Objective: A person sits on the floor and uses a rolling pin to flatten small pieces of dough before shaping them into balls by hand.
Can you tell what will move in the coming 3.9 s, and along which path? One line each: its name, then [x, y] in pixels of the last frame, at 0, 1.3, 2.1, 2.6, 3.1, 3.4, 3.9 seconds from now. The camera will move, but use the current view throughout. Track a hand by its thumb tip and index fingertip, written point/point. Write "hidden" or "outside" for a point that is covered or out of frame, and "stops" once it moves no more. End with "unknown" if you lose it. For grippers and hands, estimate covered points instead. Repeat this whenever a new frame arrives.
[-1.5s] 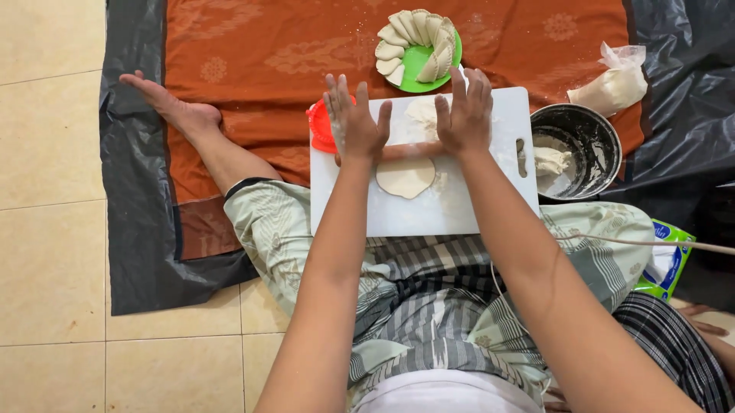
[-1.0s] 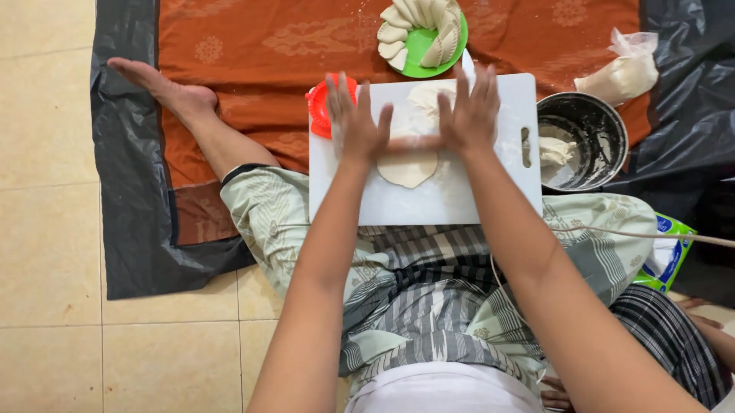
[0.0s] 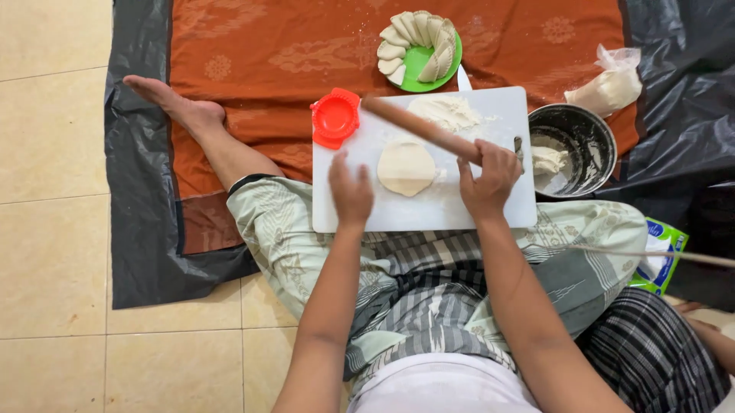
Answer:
wooden rolling pin: [436, 135] [418, 134] [417, 136] [417, 138] [424, 130] [430, 127] [431, 124]
left hand: [365, 167]/[347, 152] [410, 163]/[390, 143] [395, 155]/[393, 151] [390, 155]/[388, 151] [430, 177]/[411, 146] [436, 182]/[414, 145] [431, 168]/[402, 131]
right hand: [458, 156]/[471, 143] [442, 154]/[453, 136] [443, 153]/[453, 137] [442, 155]/[452, 138] [448, 151]/[459, 135] [451, 149]/[463, 133] [452, 148]/[465, 133]

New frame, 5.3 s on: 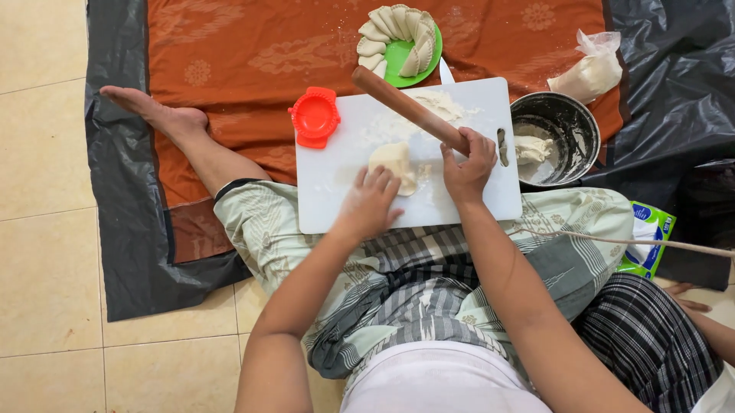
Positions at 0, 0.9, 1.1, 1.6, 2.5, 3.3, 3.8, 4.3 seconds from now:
wooden rolling pin: [421, 117] [414, 147] [414, 156] [413, 142] [406, 142] [436, 113] stops
flat round dough piece: [392, 168] [397, 166] [397, 166] [397, 166] [397, 166] [397, 166] [400, 164] [414, 164]
left hand: [401, 211]/[398, 179] [396, 132]/[370, 107] [397, 155]/[366, 133] [394, 118]/[362, 90] [385, 124]/[356, 99] [380, 189]/[363, 163] [400, 155]/[374, 132] [411, 158]/[405, 159]
right hand: [444, 144]/[458, 129] [434, 118]/[446, 102] [435, 148]/[446, 127] [442, 87]/[455, 70] [423, 105]/[443, 86] [458, 143]/[466, 123] [460, 126]/[462, 108] [441, 170]/[435, 167]

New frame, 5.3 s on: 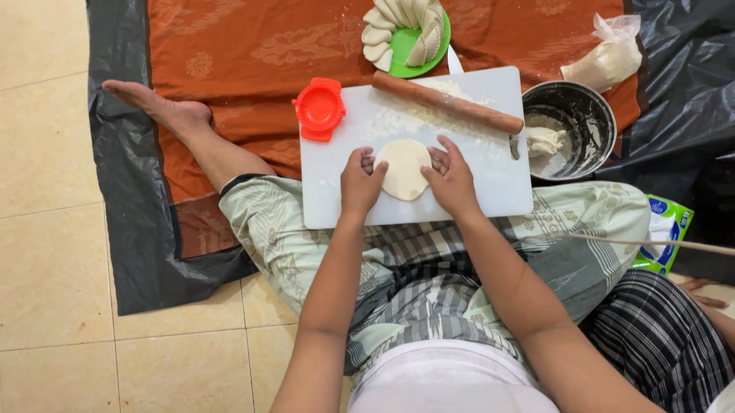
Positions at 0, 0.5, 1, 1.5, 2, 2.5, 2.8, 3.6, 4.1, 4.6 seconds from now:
wooden rolling pin: [448, 103] [448, 103] [447, 101] [411, 155] [398, 132] [398, 145] [395, 136] [440, 94] stops
flat round dough piece: [403, 169] [398, 161] [398, 160] [398, 160] [398, 160] [398, 160] [398, 160] [398, 160] [398, 160] [424, 176]
left hand: [385, 164]/[372, 152] [372, 162]/[362, 147] [424, 176]/[404, 142] [390, 159]/[359, 125] [365, 81]/[346, 63] [378, 122]/[356, 97] [370, 100]/[347, 75] [403, 162]/[378, 134] [397, 140]/[389, 136] [394, 188]/[374, 170]
right hand: [423, 171]/[442, 136] [423, 170]/[434, 145] [465, 113]/[474, 90] [441, 163]/[432, 148] [421, 87]/[427, 65] [418, 113]/[429, 86] [406, 96]/[421, 64] [464, 111]/[464, 92] [421, 160]/[426, 156] [457, 147]/[415, 139]

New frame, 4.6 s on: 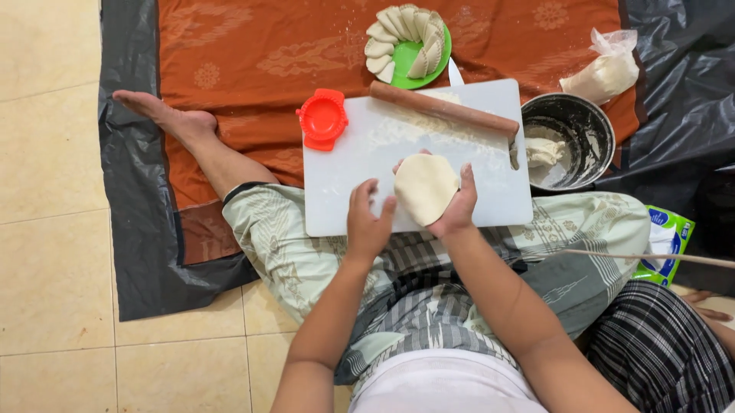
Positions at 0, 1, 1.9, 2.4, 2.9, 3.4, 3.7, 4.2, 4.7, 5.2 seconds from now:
wooden rolling pin: [444, 109] [444, 109] [441, 105] [410, 171] [395, 151] [398, 146] [400, 147] [420, 157] [450, 106] [452, 107]
flat round dough piece: [426, 187] [392, 167] [395, 166] [395, 166] [395, 166] [395, 166] [395, 166] [395, 166] [402, 165] [424, 175]
left hand: [396, 199]/[376, 181] [389, 185]/[366, 162] [404, 192]/[379, 159] [388, 165]/[364, 132] [364, 111]/[337, 90] [362, 104]/[339, 86] [366, 114]/[334, 90] [347, 172]/[320, 152] [411, 159]/[387, 133] [414, 192]/[411, 184]
right hand: [459, 159]/[417, 150] [416, 162]/[415, 140] [459, 118]/[459, 92] [429, 177]/[418, 155] [413, 114]/[426, 84] [419, 97]/[433, 67] [422, 109]/[440, 73] [452, 172]/[455, 145] [475, 126]/[486, 96] [460, 184]/[415, 190]

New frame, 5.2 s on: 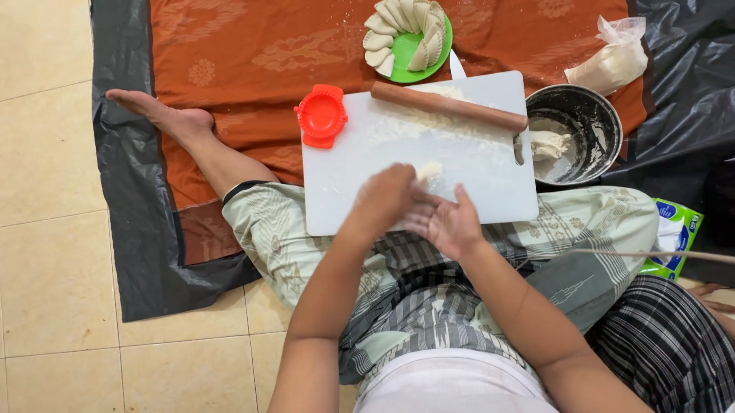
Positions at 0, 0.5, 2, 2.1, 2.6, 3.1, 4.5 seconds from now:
wooden rolling pin: [449, 107] [449, 107] [440, 132] [425, 164] [408, 151] [405, 164] [446, 99]
flat round dough piece: [423, 178] [423, 172] [395, 170] [395, 170] [395, 170] [395, 170] [398, 164]
left hand: [413, 194]/[409, 185] [396, 185]/[397, 177] [399, 188]/[358, 162] [395, 185]/[353, 159] [389, 114]/[356, 82] [393, 148]/[363, 124] [408, 161]/[390, 131]
right hand: [459, 184]/[414, 192] [468, 171]/[443, 146] [461, 142]/[458, 132] [447, 167]/[438, 160] [423, 110]/[433, 94] [418, 136]/[436, 112] [457, 116]/[464, 99]

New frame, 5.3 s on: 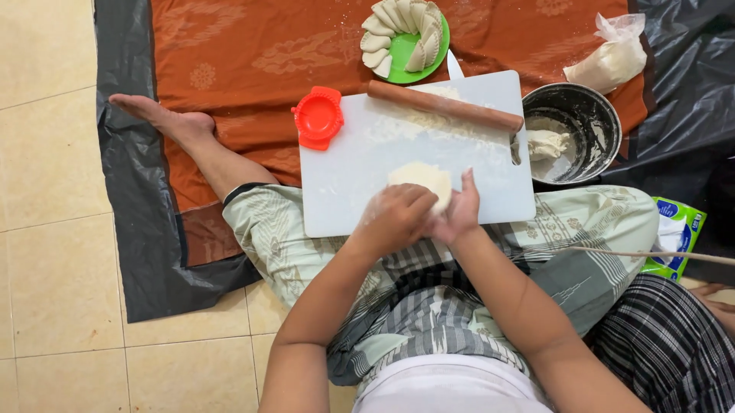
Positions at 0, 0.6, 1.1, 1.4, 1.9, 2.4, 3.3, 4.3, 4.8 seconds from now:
flat round dough piece: [420, 187] [466, 168] [433, 185] [405, 173] [401, 176] [393, 178] [391, 180] [404, 197] [408, 181]
red dumpling mold: [318, 118] [384, 167] [396, 179] [396, 179] [396, 179] [396, 179] [390, 184] [405, 201] [410, 183]
left hand: [437, 213]/[433, 200] [425, 204]/[406, 174] [409, 192]/[408, 182] [383, 171]/[369, 157] [381, 176]/[366, 154] [373, 177]/[353, 163] [366, 180]/[348, 166] [381, 191]/[363, 191] [397, 182]/[390, 164]
right hand: [472, 171]/[423, 170] [522, 164]/[479, 136] [480, 182]/[456, 145] [421, 173]/[447, 133] [420, 175]/[426, 151] [416, 177]/[420, 160] [390, 213]/[389, 176] [409, 233]/[392, 211] [421, 185]/[445, 152]

